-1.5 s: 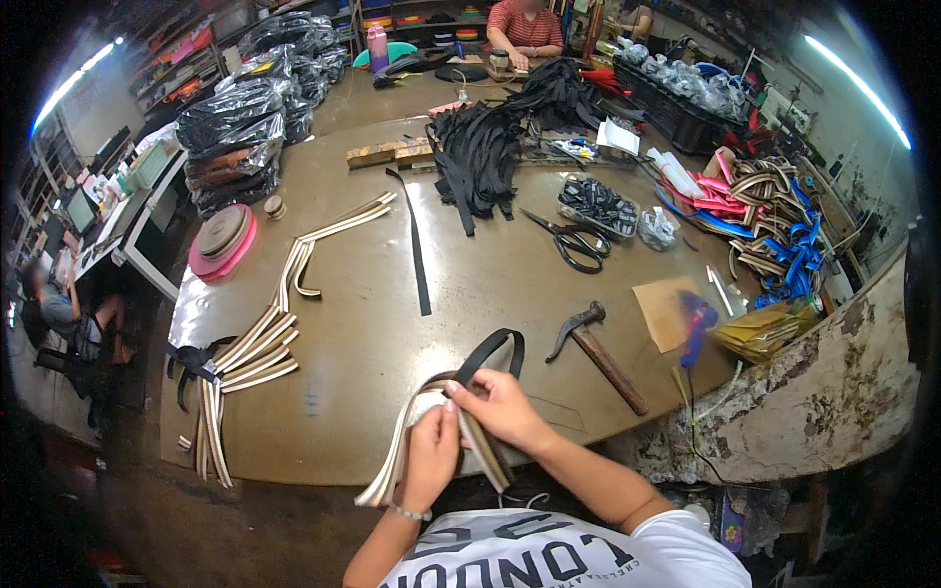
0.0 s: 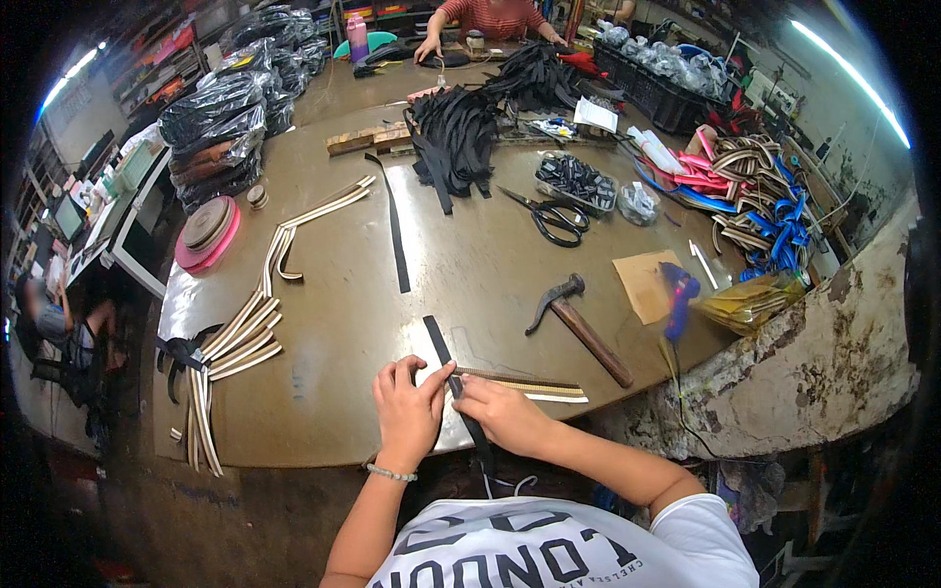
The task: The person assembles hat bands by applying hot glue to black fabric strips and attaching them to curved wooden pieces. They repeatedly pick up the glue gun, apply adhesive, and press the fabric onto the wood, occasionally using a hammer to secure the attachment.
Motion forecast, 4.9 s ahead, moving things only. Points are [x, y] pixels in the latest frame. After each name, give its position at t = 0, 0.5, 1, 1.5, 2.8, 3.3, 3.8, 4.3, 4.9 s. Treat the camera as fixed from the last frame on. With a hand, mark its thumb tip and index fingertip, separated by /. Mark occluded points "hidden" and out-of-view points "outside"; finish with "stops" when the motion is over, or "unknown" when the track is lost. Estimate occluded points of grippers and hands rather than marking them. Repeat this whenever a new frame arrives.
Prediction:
blue hot glue gun: [679, 294] [681, 291] [559, 308] [503, 323] [662, 306] stops
V-shaped brown and white striped band: [453, 381] [450, 368] [461, 360] [463, 360] [451, 368] [457, 358] stops
small white and black label: hidden hidden hidden hidden hidden hidden [453, 412] [495, 362] [465, 413]
small bunch of black and white labels: hidden hidden hidden hidden [642, 200] [587, 265] [442, 410] [366, 373] [420, 416]
left hand: [438, 388]/[449, 367] [436, 381]/[436, 349] [436, 393]/[449, 365] [439, 393]/[449, 365] [431, 398]/[439, 376] [458, 404]/[452, 368] [444, 423]/[436, 414] [362, 369]/[356, 379] [456, 406]/[450, 403]
right hand: [473, 420]/[458, 409] [666, 320]/[688, 313] [571, 322]/[581, 297] [503, 339]/[519, 314] [645, 204]/[651, 198] [596, 319]/[579, 302] [460, 431]/[451, 403] [472, 398]/[464, 389] [458, 401]/[456, 399]

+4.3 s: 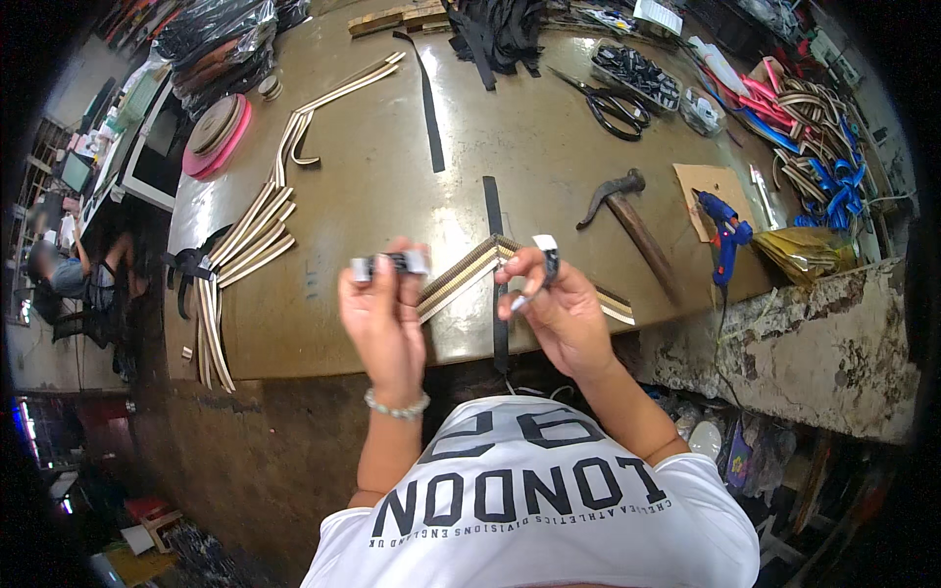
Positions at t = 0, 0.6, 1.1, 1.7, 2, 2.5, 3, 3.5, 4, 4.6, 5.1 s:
hammer with wooden handle: [635, 228] [635, 228] [635, 228] [635, 228] [635, 228] [635, 228] [635, 228] [635, 228] [625, 217] [515, 276] [639, 198]
black fabric strip: [498, 275] [498, 275] [498, 275] [498, 275] [498, 275] [498, 275] [515, 240] [513, 231] [486, 168] stops
small white and black label: [547, 257] [504, 317] [489, 294] [499, 289] [494, 258] [497, 254] [492, 259] [491, 260] hidden hidden [486, 246]
small bunch of black and white labels: [388, 265] [450, 316] [433, 317] [449, 308] hidden hidden hidden hidden hidden hidden hidden
left hand: [384, 260]/[377, 273] [493, 307]/[486, 302] [483, 301]/[475, 285] [487, 293]/[482, 287] [485, 260]/[472, 261] [487, 260]/[477, 252] [487, 260]/[481, 255] [501, 261]/[487, 249] [500, 269]/[493, 242] [455, 284]/[455, 270] [474, 277]/[461, 259]
right hand: [516, 299]/[508, 287] [498, 302]/[495, 299] [503, 298]/[497, 287] [507, 286]/[505, 283] [497, 253]/[508, 255] [513, 256]/[525, 248] [517, 240]/[508, 228] [510, 231]/[508, 223] [619, 229]/[638, 213] [515, 290]/[536, 290] [631, 202]/[652, 213]

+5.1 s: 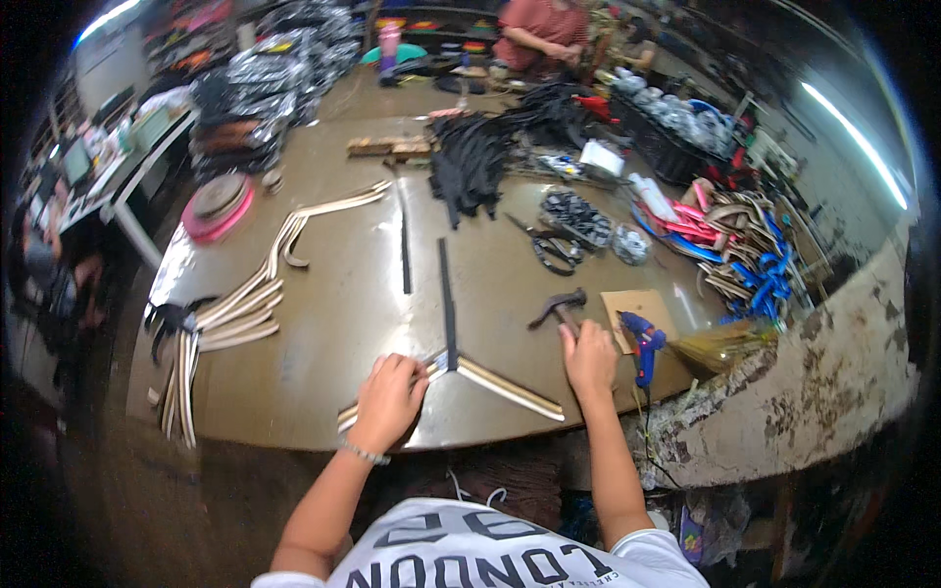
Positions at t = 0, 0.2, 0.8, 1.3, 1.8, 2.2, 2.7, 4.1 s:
V-shaped brown and white striped band: [451, 362] [461, 352] [301, 230] [194, 324] hidden hidden hidden hidden
black fabric strip: [447, 301] [453, 298] [295, 204] [180, 306] hidden hidden hidden hidden
black fabric strip: [404, 231] [404, 231] [404, 231] [404, 231] [407, 256] [435, 313] [435, 331] [430, 338]
left hand: [428, 385]/[418, 369] [431, 370]/[421, 353] [274, 264]/[267, 249] [314, 278]/[301, 274] [400, 317]/[395, 319] [429, 402]/[424, 406] [429, 420]/[424, 411] [438, 451]/[435, 442]
right hand: [563, 327]/[582, 334] [567, 324]/[587, 326] [569, 326]/[588, 326] [564, 333]/[583, 333] [517, 348]/[506, 346] [432, 379]/[421, 388] [432, 259]/[432, 254] [425, 257]/[427, 253]

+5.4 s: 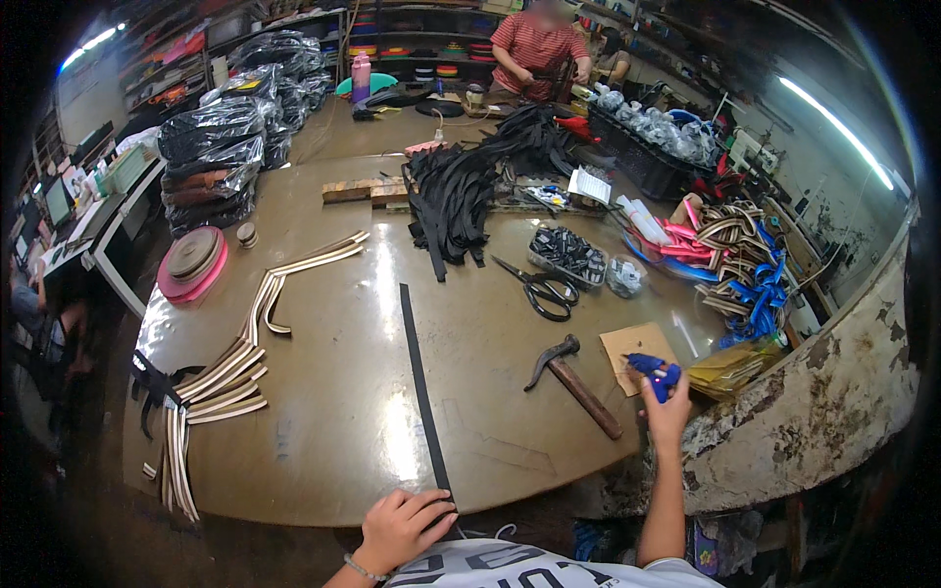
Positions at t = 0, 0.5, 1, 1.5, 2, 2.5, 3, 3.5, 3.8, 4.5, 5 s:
blue hot glue gun: [656, 373] [616, 355] [659, 336] [676, 367] [673, 376] [672, 376] [675, 370] [675, 362] [583, 366] [474, 410] [464, 385]
right hand: [649, 382]/[670, 371] [613, 369]/[631, 346] [651, 345]/[672, 330] [670, 370]/[689, 363] [668, 380]/[686, 374] [666, 380]/[683, 376] [672, 372]/[691, 358] [664, 372]/[696, 348] [582, 388]/[605, 353] [484, 426]/[491, 387] [474, 399]/[482, 363]

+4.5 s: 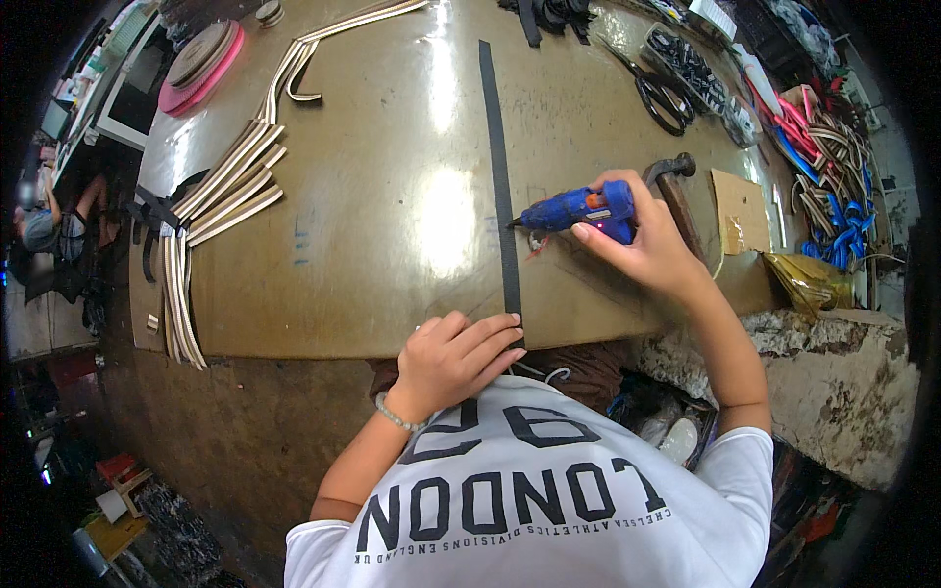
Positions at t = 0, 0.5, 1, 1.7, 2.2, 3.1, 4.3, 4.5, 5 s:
blue hot glue gun: [585, 210] [576, 172] [773, 221] [767, 239] stops
V-shaped brown and white striped band: [298, 41] [298, 41] [298, 41] [299, 56] outside [475, 175] [492, 163] [490, 163] [548, 137]
left hand: [513, 350]/[511, 331] [511, 349]/[510, 332] [489, 337]/[487, 305] [295, 63]/[273, 74] outside [395, 239]/[382, 211] [496, 352]/[506, 329] [500, 353]/[506, 333] [508, 349]/[510, 329]
right hand: [579, 235]/[595, 185] [571, 196]/[587, 151] [767, 208]/[776, 214] [753, 323]/[760, 325] [806, 274]/[801, 269] [511, 195]/[511, 172] [503, 177]/[501, 146] [503, 181]/[502, 147] [555, 152]/[560, 125]

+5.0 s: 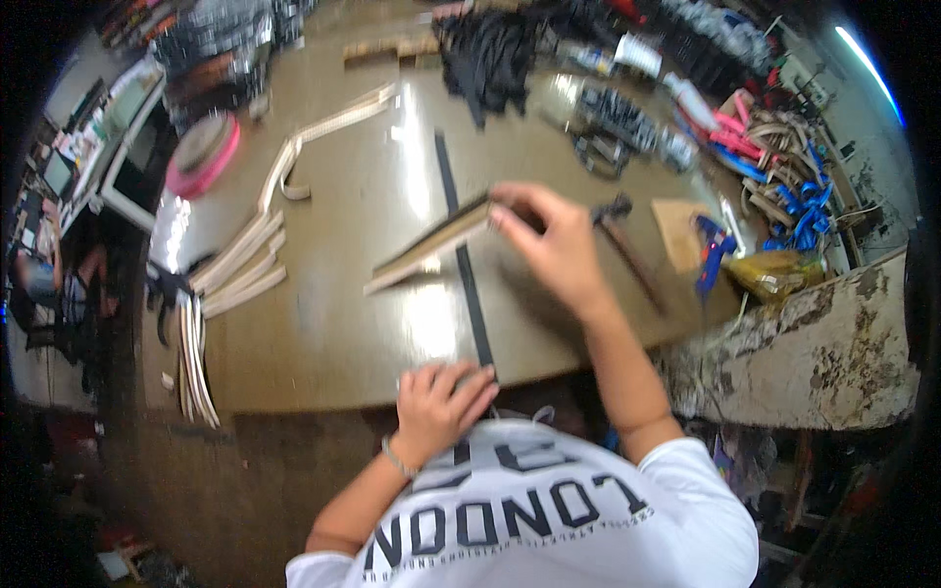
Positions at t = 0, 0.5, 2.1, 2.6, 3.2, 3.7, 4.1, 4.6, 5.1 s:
blue hot glue gun: [715, 247] [715, 247] [710, 243] [724, 255] [728, 249] [720, 243] [610, 240] [517, 234] [530, 278]
V-shaped brown and white striped band: [490, 207] [467, 268] stops
left hand: [488, 393]/[486, 374] [491, 390]/[487, 375] [453, 309]/[463, 276] [456, 304]/[454, 274] [477, 342]/[476, 329] unknown
right hand: [495, 218]/[497, 196] [476, 274]/[477, 258] [701, 250]/[728, 241] [717, 254]/[736, 247] [720, 247]/[738, 247] [716, 241]/[740, 232] [617, 253]/[627, 216] [515, 241]/[527, 220] [528, 291]/[538, 256]

